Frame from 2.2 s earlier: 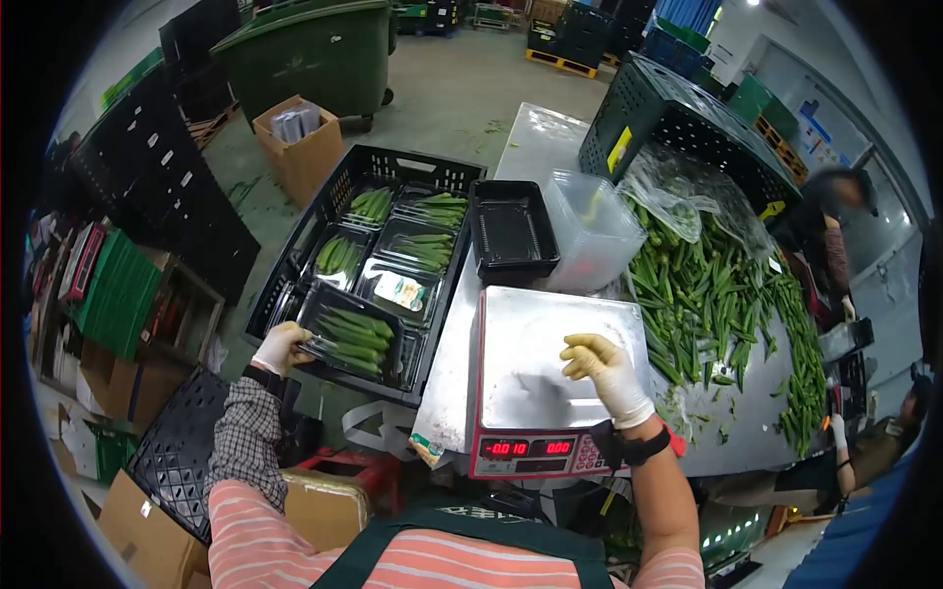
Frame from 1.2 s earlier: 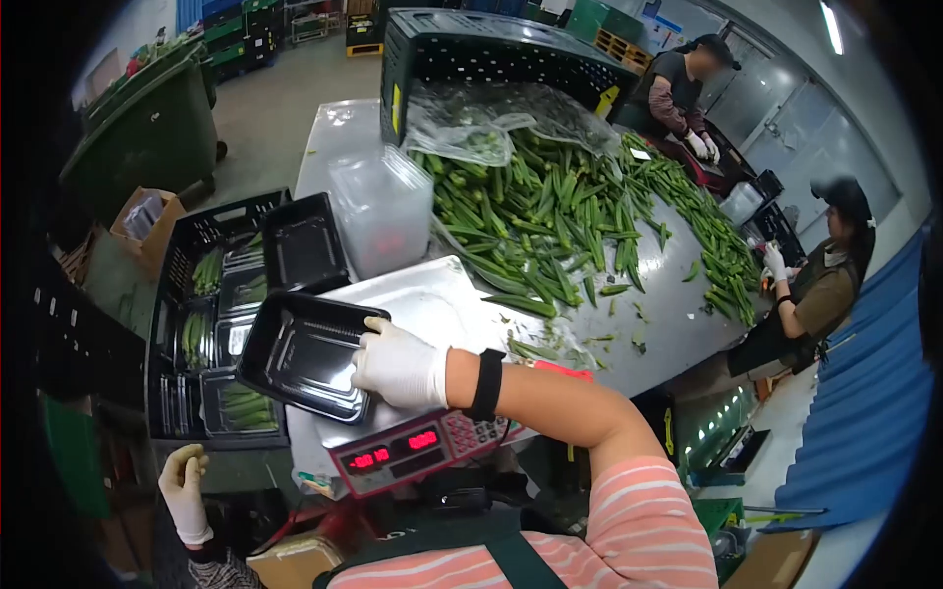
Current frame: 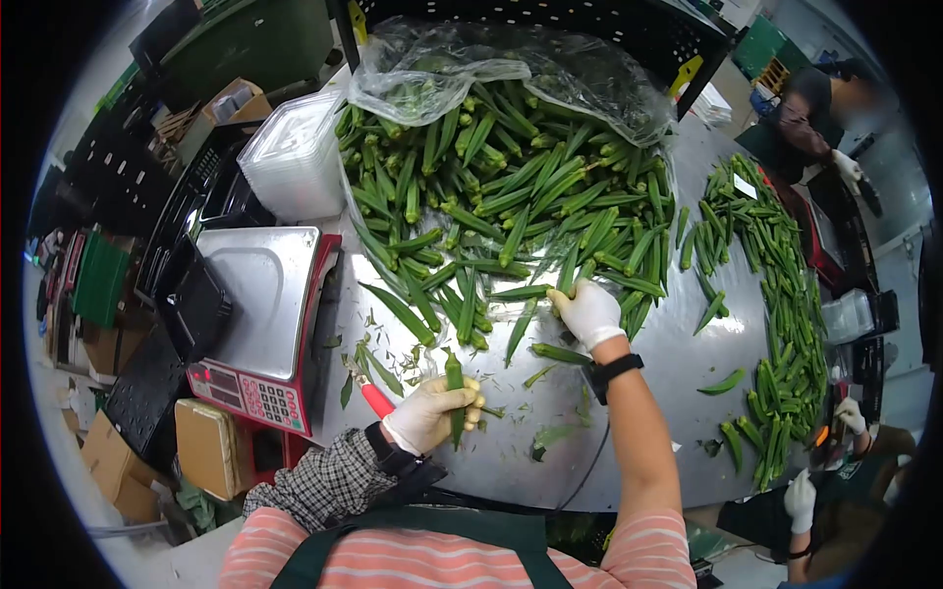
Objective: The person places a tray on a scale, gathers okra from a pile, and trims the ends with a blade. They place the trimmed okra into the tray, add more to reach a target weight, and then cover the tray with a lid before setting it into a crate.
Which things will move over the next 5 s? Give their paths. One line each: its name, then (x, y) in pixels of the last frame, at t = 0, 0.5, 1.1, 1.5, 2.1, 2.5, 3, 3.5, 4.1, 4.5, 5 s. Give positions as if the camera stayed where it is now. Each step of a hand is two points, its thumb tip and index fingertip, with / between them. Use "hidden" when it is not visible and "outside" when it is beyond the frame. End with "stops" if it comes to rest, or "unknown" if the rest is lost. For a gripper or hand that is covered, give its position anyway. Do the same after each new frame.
bunch of okra pods: (455, 398) (477, 405) (496, 421) (468, 419) (475, 388) (479, 369) (463, 390) (475, 394) (474, 381) (474, 382) (496, 392)
left hand: (471, 391)/(480, 390) (479, 365)/(509, 380) (502, 409)/(524, 416) (476, 415)/(496, 402) (486, 383)/(502, 365) (503, 388)/(510, 355) (481, 396)/(492, 373) (491, 398)/(506, 377) (495, 380)/(503, 357) (483, 366)/(501, 353) (494, 379)/(517, 361)
right hand: (554, 298)/(574, 298) (554, 360)/(554, 349) (556, 394)/(545, 377) (552, 354)/(562, 339) (634, 308)/(637, 285) (597, 374)/(586, 357) (649, 261)/(644, 247) (707, 490)/(722, 474) (629, 280)/(634, 273) (610, 323)/(616, 318) (537, 371)/(542, 369)

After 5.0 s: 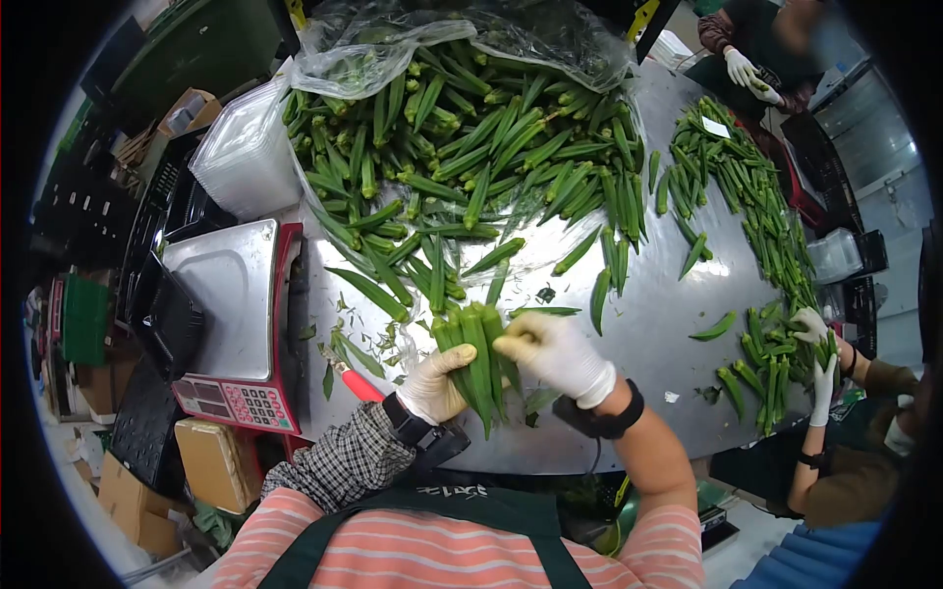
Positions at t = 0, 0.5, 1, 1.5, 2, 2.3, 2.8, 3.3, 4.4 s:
bunch of okra pods: (476, 361) (444, 358) (444, 364) (449, 364) (215, 375) (155, 322) (174, 310) stops
bunch of okra pods: hidden hidden hidden hidden hidden hidden hidden (363, 395) (386, 392)
left hand: (469, 348)/(492, 325) (433, 348)/(463, 331) (434, 351)/(457, 332) (427, 359)/(455, 332) (174, 396)/(183, 362) (121, 329)/(130, 315) (193, 448)/(215, 431) (311, 389)/(348, 388) (343, 389)/(379, 379)
right hand: (514, 333)/(520, 331) (651, 211)/(652, 205) (639, 234)/(647, 222) (485, 344)/(452, 316) (186, 379)/(182, 344) (140, 306)/(152, 300) (344, 267)/(354, 259) (346, 365)/(333, 337) (384, 328)/(378, 295)

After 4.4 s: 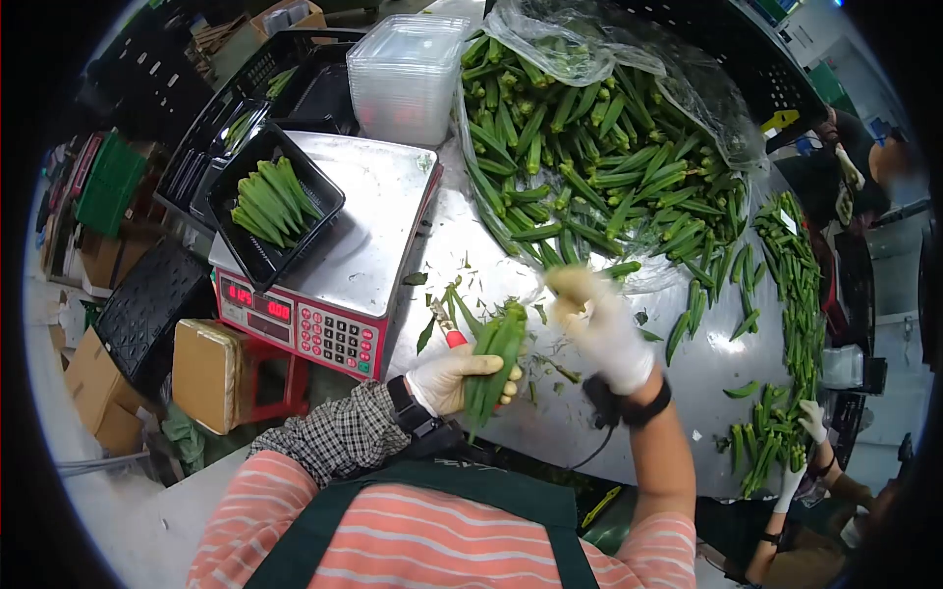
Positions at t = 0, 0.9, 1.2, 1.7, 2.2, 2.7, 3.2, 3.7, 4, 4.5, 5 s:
bunch of okra pods: (494, 364) (456, 352) (457, 353) (427, 357) (246, 225) (253, 214) stops
left hand: (492, 353)/(519, 352) (459, 355)/(477, 327) (450, 341)/(474, 325) (387, 363)/(437, 325) (207, 214)/(221, 193) (124, 261)/(141, 234) (128, 248)/(143, 230) (131, 289)/(141, 274) (178, 374)/(183, 365) (310, 400)/(313, 394) (310, 398)/(317, 394)
right hand: (555, 307)/(562, 275) (548, 239)/(543, 227) (529, 266)/(510, 250) (530, 203)/(526, 188) (296, 195)/(271, 179) (351, 181)/(331, 169) (280, 235)/(269, 218) (251, 319)/(242, 304) (266, 418)/(260, 410) (332, 363)/(336, 360) (351, 329)/(353, 324)

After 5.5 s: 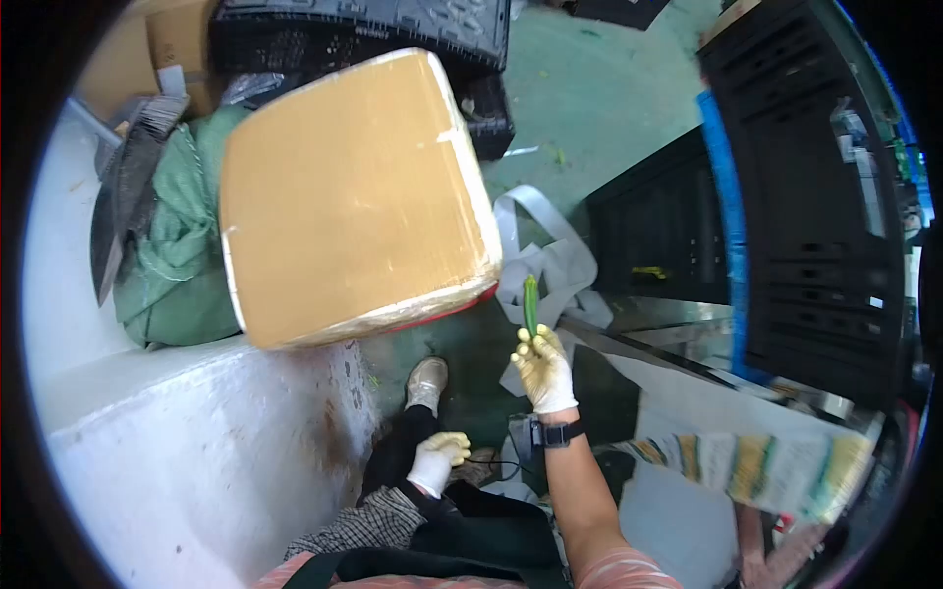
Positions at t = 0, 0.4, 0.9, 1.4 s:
left hand: (460, 444)/(467, 438) outside/(558, 575) unknown

